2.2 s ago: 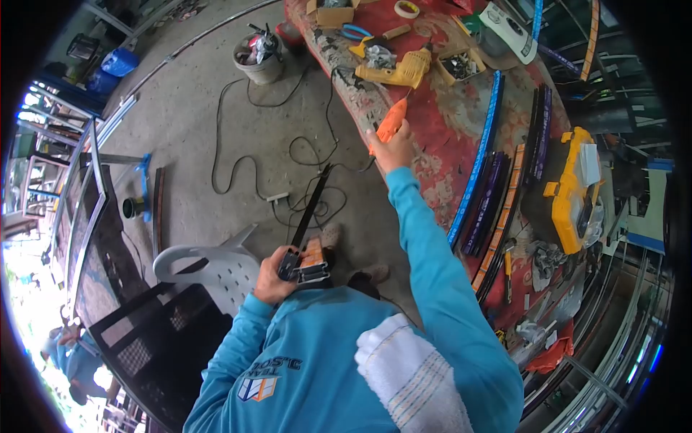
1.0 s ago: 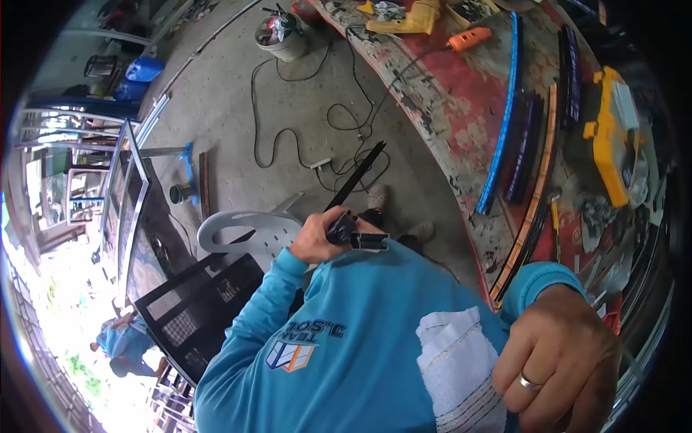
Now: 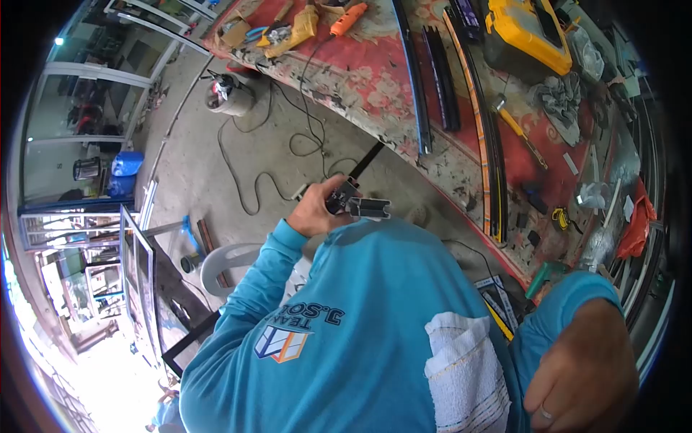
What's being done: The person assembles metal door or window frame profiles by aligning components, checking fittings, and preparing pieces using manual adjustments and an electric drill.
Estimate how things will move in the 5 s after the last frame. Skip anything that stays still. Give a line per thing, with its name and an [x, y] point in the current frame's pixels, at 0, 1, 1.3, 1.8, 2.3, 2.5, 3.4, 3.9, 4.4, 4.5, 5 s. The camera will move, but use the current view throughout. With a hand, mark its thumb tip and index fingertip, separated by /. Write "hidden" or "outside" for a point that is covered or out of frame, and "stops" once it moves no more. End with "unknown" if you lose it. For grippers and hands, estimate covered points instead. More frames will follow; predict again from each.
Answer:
black metal frame with blue film: [343, 193] [348, 188] [352, 187] [357, 188] [371, 191] [376, 193] [327, 164] [265, 200] [291, 186] [286, 193] [281, 209]
short black profile with orange label: [371, 207] [371, 204] [376, 204] [382, 204] [398, 206] [406, 206] [356, 151] [316, 147] [331, 142] [336, 145] [391, 198]
left hand: [350, 220]/[353, 190] [352, 219]/[359, 188] [356, 217]/[361, 185] [363, 218]/[371, 185] [376, 220]/[383, 188] [384, 221]/[390, 185] [347, 175]/[337, 155] [262, 149]/[264, 157] [278, 129]/[287, 138] [296, 132]/[298, 139] [358, 213]/[361, 199]
right hand: [592, 430]/[578, 422] outside outside unknown

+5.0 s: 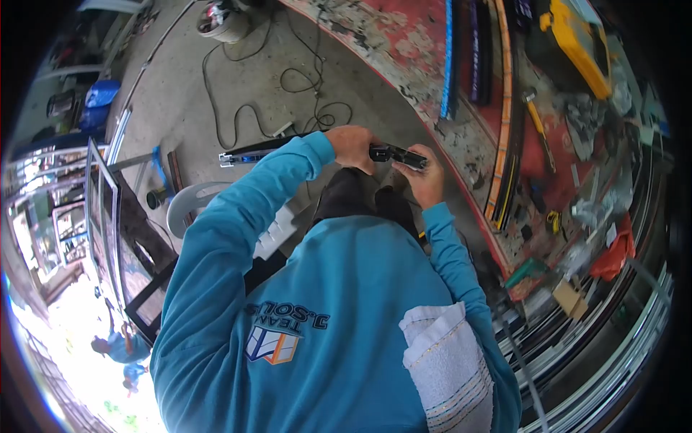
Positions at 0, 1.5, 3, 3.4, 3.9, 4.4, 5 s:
black metal frame with blue film: [276, 149] [368, 131] [382, 137] [367, 134] [386, 98] [411, 94] [434, 107]
short black profile with orange label: [409, 159] [424, 176] [439, 169] [430, 174] [414, 161] [426, 158] [440, 163]
left hand: [370, 169]/[373, 152] [397, 184]/[397, 174] [421, 173]/[433, 153] [333, 126]/[336, 135] [381, 84]/[379, 93] [395, 79]/[393, 90] [383, 72]/[388, 92]
right hand: [394, 164]/[411, 150] [409, 187]/[418, 172] [428, 167]/[426, 164] [429, 169]/[426, 166] [443, 164]/[439, 166] [448, 157]/[447, 163] [474, 176]/[459, 178]

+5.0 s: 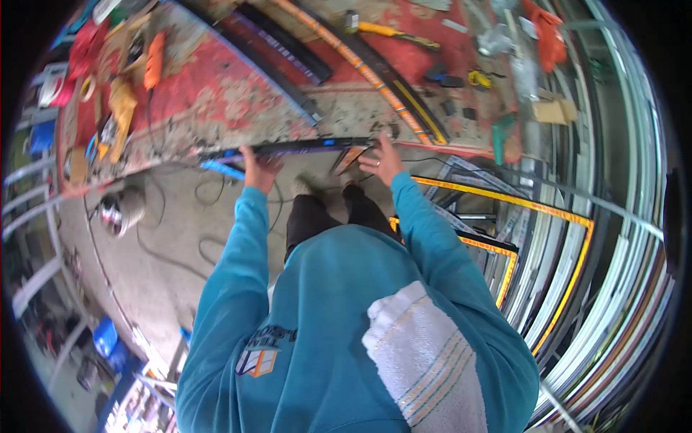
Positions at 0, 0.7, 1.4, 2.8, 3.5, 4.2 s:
black metal frame with blue film: [292, 147] [318, 127] [318, 127] [318, 127] [339, 127] [339, 126]
short black profile with orange label: [349, 158] [403, 137] [458, 118] [458, 118] [440, 116] [434, 117]
long profile with yellow printed film: [389, 76] [389, 76] [396, 87] [417, 94] stops
left hand: [241, 146]/[263, 147] [381, 144]/[373, 145] [428, 93]/[426, 89] [363, 167]/[353, 164] [354, 154]/[345, 138] [362, 154]/[361, 139]
right hand: [382, 133]/[377, 141] [484, 126]/[503, 121] [490, 127]/[515, 123] [391, 160]/[386, 160] [374, 145]/[370, 147] [370, 144]/[365, 145]

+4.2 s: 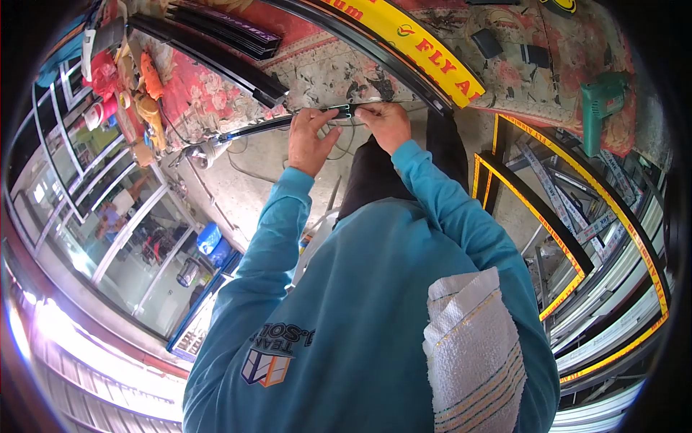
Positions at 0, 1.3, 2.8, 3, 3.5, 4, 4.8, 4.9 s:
black metal frame with blue film: [272, 123] [277, 124] [275, 139] [273, 141] [272, 143] [272, 139] [245, 136] [244, 136]
short black profile with orange label: [362, 107] [370, 103] [358, 115] [349, 118] [341, 124] [340, 121] [305, 127] [304, 125]
left hand: [339, 131]/[335, 112] [337, 131]/[328, 114] [339, 143]/[331, 125] [338, 142]/[330, 125] [338, 145]/[330, 127] [338, 146]/[329, 122] [329, 144]/[319, 125] [329, 144]/[322, 127]
right hand: [358, 110]/[357, 108] [354, 116]/[350, 117] [356, 131]/[360, 132] [355, 131]/[357, 132] [356, 130]/[355, 131] [355, 127]/[354, 128] [355, 120]/[355, 123] [355, 119]/[356, 122]

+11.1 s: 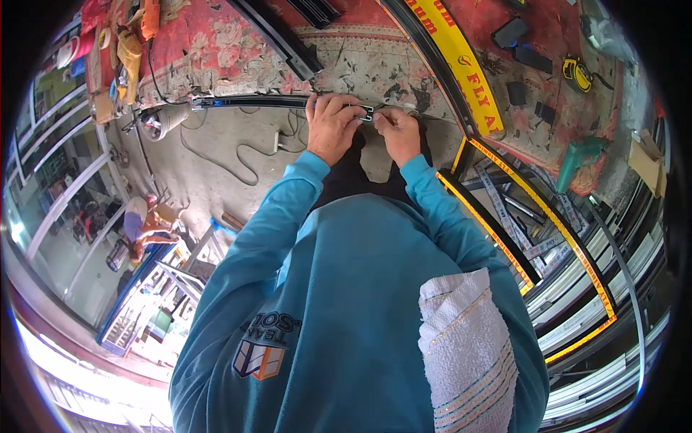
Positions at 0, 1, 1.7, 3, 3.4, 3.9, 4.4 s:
black metal frame with blue film: [281, 102] [277, 102] [284, 99] [292, 100] [289, 104] [295, 99] [283, 102]
left hand: [356, 122]/[361, 114] [350, 130]/[345, 111] [353, 119]/[355, 109] [352, 121]/[355, 111] [347, 127]/[350, 118] [344, 123]/[349, 113] [348, 122]/[349, 108]
right hand: [375, 116]/[373, 116] [376, 113]/[373, 113] [376, 112]/[372, 111] [372, 114]/[372, 113] [370, 117]/[373, 126] [549, 178]/[553, 176] [570, 151]/[600, 162]

